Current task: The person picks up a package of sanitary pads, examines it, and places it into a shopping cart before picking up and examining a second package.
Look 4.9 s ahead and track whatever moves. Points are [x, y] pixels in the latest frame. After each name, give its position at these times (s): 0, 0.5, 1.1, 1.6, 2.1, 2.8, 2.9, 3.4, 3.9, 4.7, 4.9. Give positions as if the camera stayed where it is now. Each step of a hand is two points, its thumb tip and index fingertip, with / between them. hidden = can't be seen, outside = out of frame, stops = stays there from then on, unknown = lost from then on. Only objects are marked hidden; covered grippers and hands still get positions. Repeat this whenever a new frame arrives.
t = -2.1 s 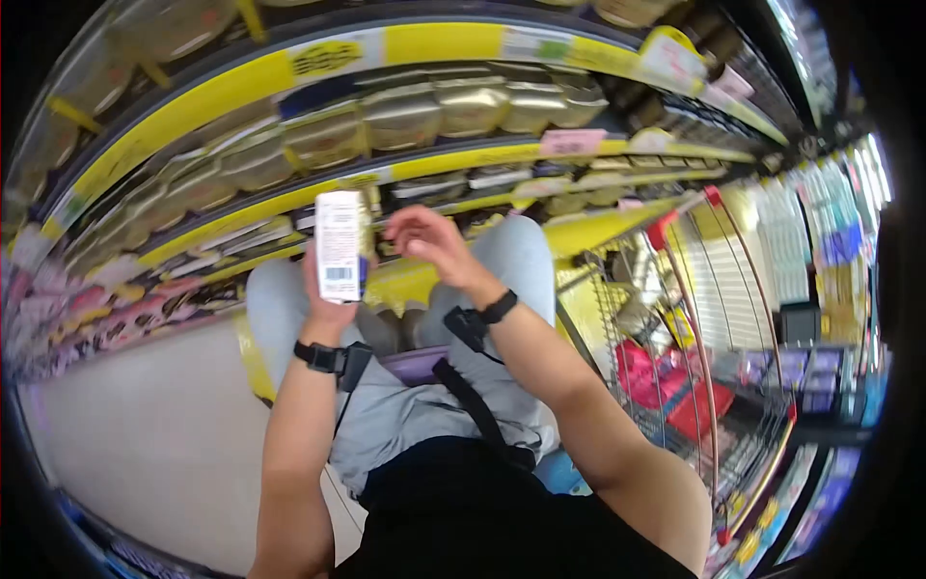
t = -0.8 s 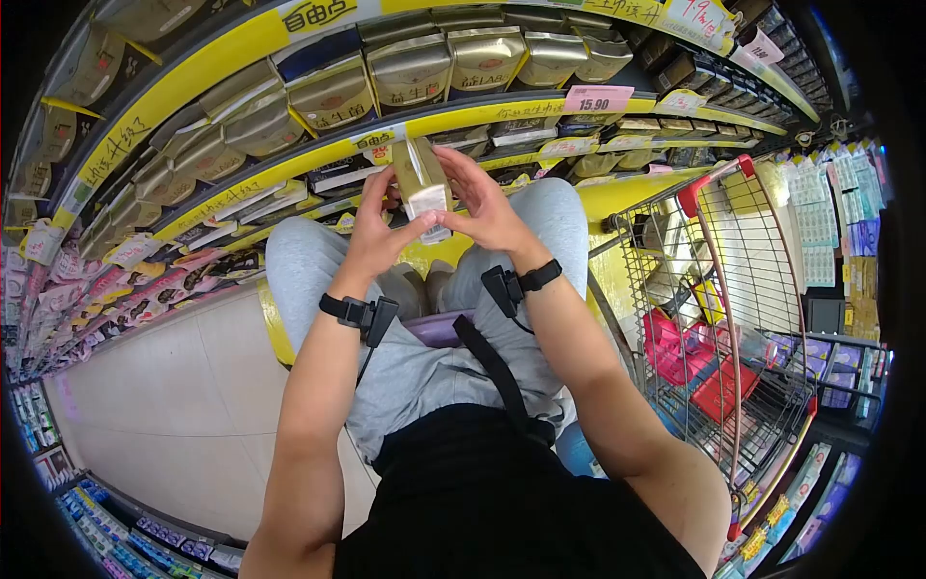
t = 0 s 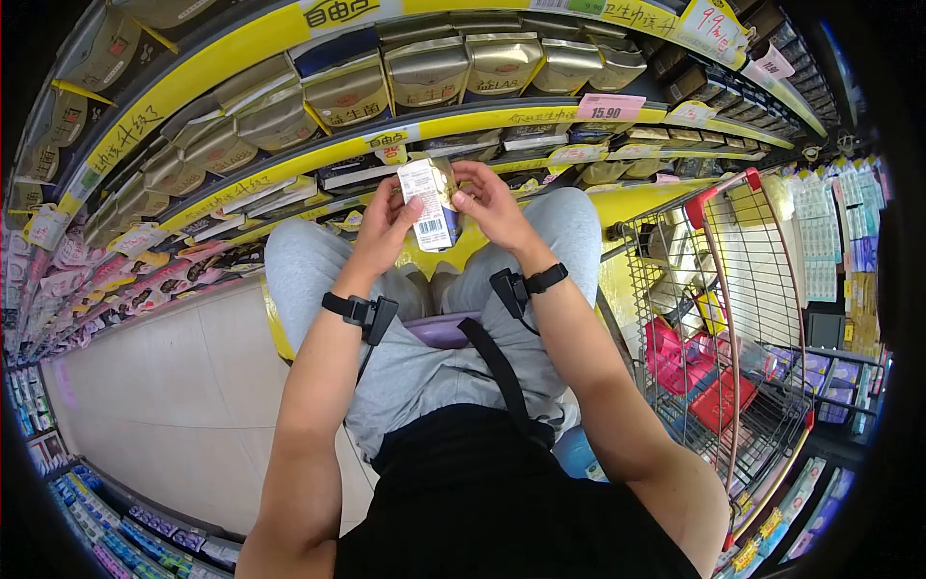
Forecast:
gold and navy sanitary pad pack with white sides: [430, 203] [439, 188] [417, 203] [439, 204] [431, 199] [426, 194] [432, 197] [637, 135] [679, 186] [728, 268] [728, 268]
left hand: [421, 200]/[414, 179] [408, 197]/[397, 180] [430, 219]/[411, 183] [412, 214]/[403, 178] [411, 211]/[402, 169] [407, 203]/[411, 186] [403, 199]/[411, 189] [430, 220]/[435, 220] [443, 226]/[448, 232] stops
right hand: [451, 196]/[451, 166] [451, 192]/[458, 176] [443, 201]/[433, 192] [457, 200]/[449, 185] [445, 213]/[445, 177] [460, 196]/[449, 179] [458, 206]/[456, 181] [680, 185]/[661, 148] [778, 422]/[769, 418] unknown

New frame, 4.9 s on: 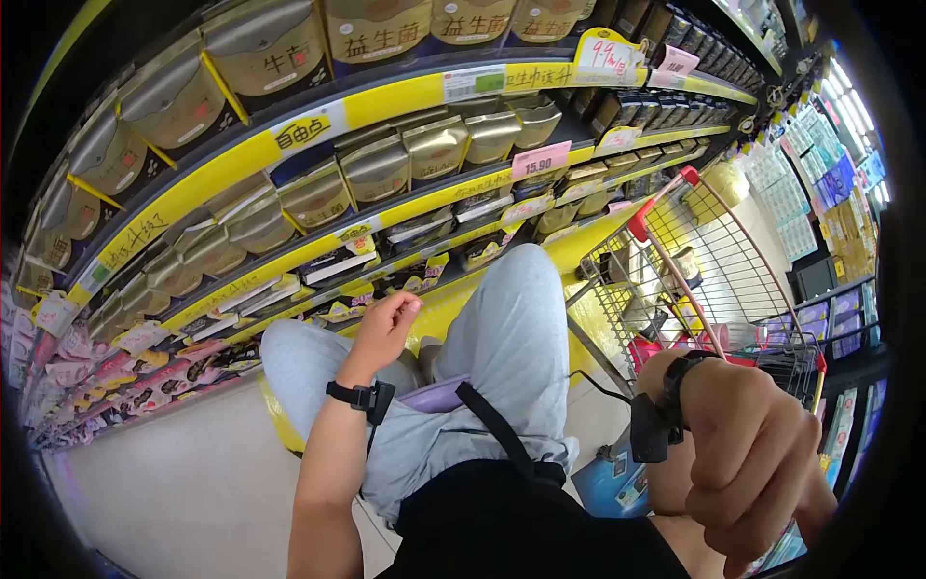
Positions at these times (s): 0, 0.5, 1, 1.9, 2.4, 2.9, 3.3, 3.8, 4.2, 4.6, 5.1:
gold and black sanitary pad pack with yellow sides: [535, 123] [535, 123] [535, 123] [535, 123] [536, 122] [556, 189] [415, 307] [403, 297] [434, 283] [402, 306] [403, 304]
left hand: [418, 304]/[415, 306] [411, 306]/[413, 308] [412, 306]/[410, 309] [414, 312]/[411, 308] [420, 324]/[409, 321] [414, 315]/[408, 314] [445, 355]/[420, 287] [408, 327]/[396, 271] [415, 306]/[411, 291] [399, 302]/[396, 287] [413, 312]/[375, 285]
right hand: outside/[755, 572] outside/[730, 578] outside [525, 315]/[578, 315] [540, 156]/[544, 108] [569, 205]/[586, 173] [423, 281]/[413, 255] [417, 263]/[387, 274] [448, 250]/[420, 260] [420, 275]/[410, 264] [384, 356]/[383, 345]

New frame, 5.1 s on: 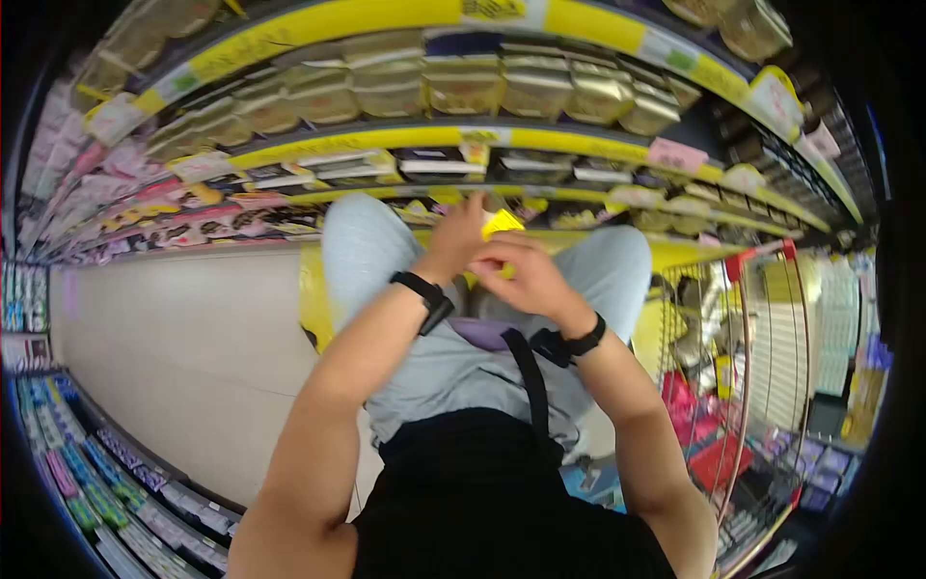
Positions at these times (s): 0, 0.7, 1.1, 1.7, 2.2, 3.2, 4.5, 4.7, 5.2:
gold and black sanitary pad pack with yellow sides: [501, 229] [486, 209] [507, 182] [505, 194] [509, 188] [508, 187] [534, 205] [534, 208] [482, 217]
left hand: [510, 240]/[482, 199] [502, 224]/[506, 180] [519, 189]/[531, 157] [518, 222]/[512, 162] [535, 172]/[506, 160] [534, 174]/[498, 150] [556, 223]/[525, 163] [557, 214]/[530, 171] [430, 198]/[481, 180]
right hand: [479, 271]/[481, 260] [439, 310]/[449, 303] [468, 286]/[473, 275] [468, 291]/[472, 286] [481, 298]/[484, 294] [451, 305]/[464, 276] [464, 303]/[471, 299] [472, 297]/[479, 297] [599, 189]/[589, 204]

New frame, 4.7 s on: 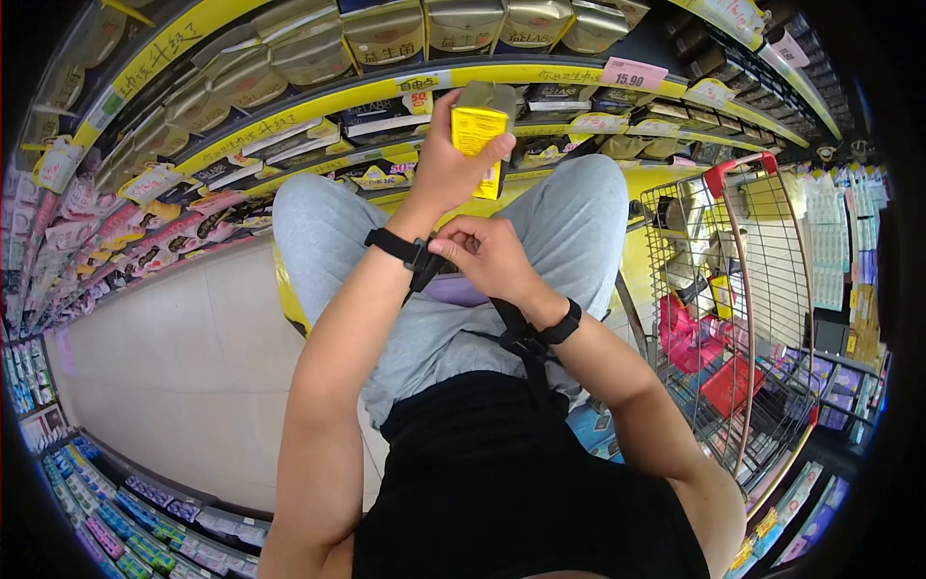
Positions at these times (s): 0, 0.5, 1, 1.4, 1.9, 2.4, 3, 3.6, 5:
gold and black sanitary pad pack with yellow sides: [482, 138] [425, 157] [443, 173] [463, 165] [460, 148] [470, 154] [486, 148] [483, 150] [477, 154]
left hand: [508, 138]/[474, 102] [367, 146]/[423, 121] [399, 155]/[448, 146] [413, 148]/[463, 141] [435, 134]/[410, 130] outside/[722, 566] [702, 558]/[774, 525] [691, 574]/[778, 529] [675, 480]/[687, 461]
right hand: [436, 245]/[444, 244] [552, 108]/[543, 124] [506, 116]/[513, 123] [503, 119]/[480, 118] [493, 121]/[459, 121] [512, 129]/[468, 127] [526, 132]/[478, 122] [519, 133]/[468, 126] [515, 131]/[474, 128]

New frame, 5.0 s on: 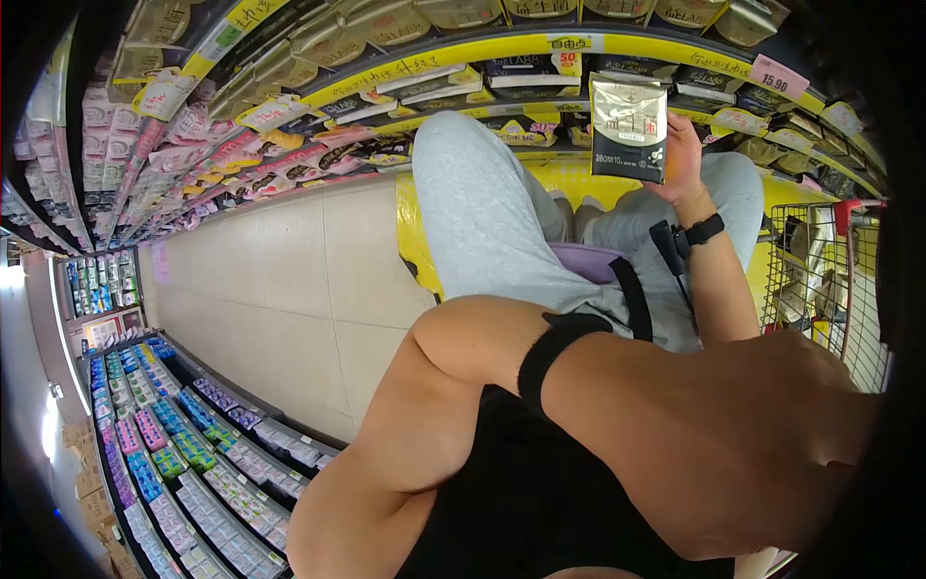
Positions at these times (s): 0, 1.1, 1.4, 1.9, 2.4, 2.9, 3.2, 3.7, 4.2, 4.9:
gold and black sanitary pad pack with yellow sides: [628, 127] [629, 111] [625, 112] [600, 109] [609, 123] [618, 132] [614, 133] [601, 129] [600, 128] [614, 119]
left hand: [741, 528]/[759, 513] [620, 113]/[607, 96] [585, 99]/[588, 100] [603, 120]/[584, 91] [605, 136]/[575, 93] [611, 139]/[584, 97] [609, 135]/[583, 99] [599, 125]/[579, 102] [603, 120]/[587, 103] [589, 110]/[585, 103]
right hand: [668, 111]/[627, 99] [671, 99]/[652, 72] [648, 106]/[626, 88] [635, 116]/[613, 89] [624, 128]/[611, 107] [624, 125]/[626, 93] [626, 121]/[627, 97] [626, 116]/[619, 101] [628, 116]/[608, 122] [631, 114]/[624, 103]

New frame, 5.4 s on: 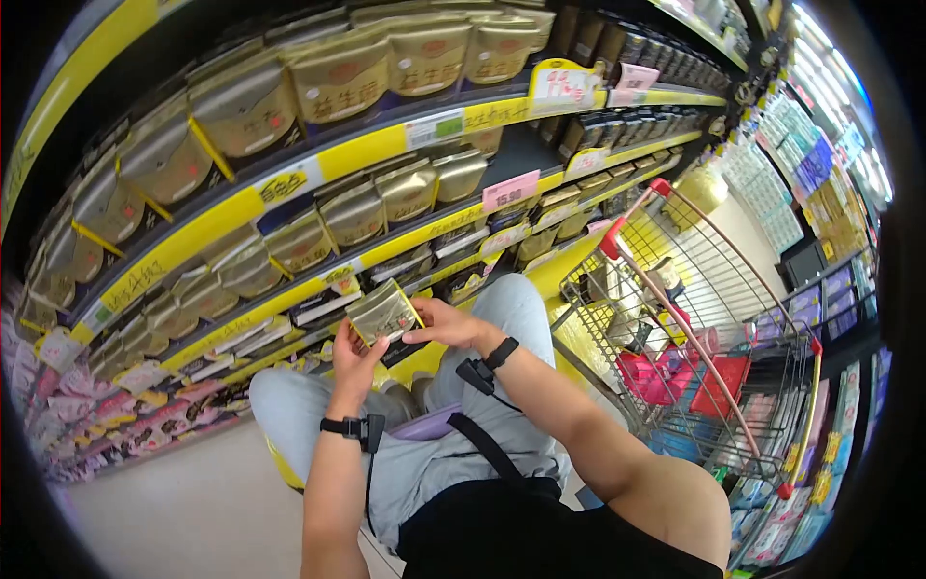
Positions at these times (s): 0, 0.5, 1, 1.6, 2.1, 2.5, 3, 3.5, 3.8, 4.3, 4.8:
gold and black sanitary pad pack with yellow sides: [385, 316] [645, 211] [696, 289] hidden hidden hidden hidden hidden hidden hidden hidden
gold and navy sanitary pad pack with white sides: [485, 142] [485, 142] [485, 142] [507, 155] [440, 315] [388, 343] [396, 329] [400, 328] [395, 338] [401, 343] [393, 347]
left hand: [387, 340]/[363, 310] [348, 335]/[350, 328] [390, 355]/[393, 356] [400, 354]/[400, 353] [404, 373]/[397, 320] [423, 381]/[356, 314] [392, 333]/[368, 302] [376, 329]/[364, 315] [372, 333]/[365, 330] [385, 345]/[378, 339] [382, 356]/[372, 332]
right hand: [406, 341]/[391, 315] [659, 244]/[628, 213] [544, 229]/[545, 218] [508, 170]/[518, 139] [468, 304]/[455, 271] [402, 318]/[385, 308] [411, 307]/[392, 308] [411, 307]/[390, 314] [408, 318]/[396, 313] [409, 330]/[400, 319] [409, 339]/[396, 324]

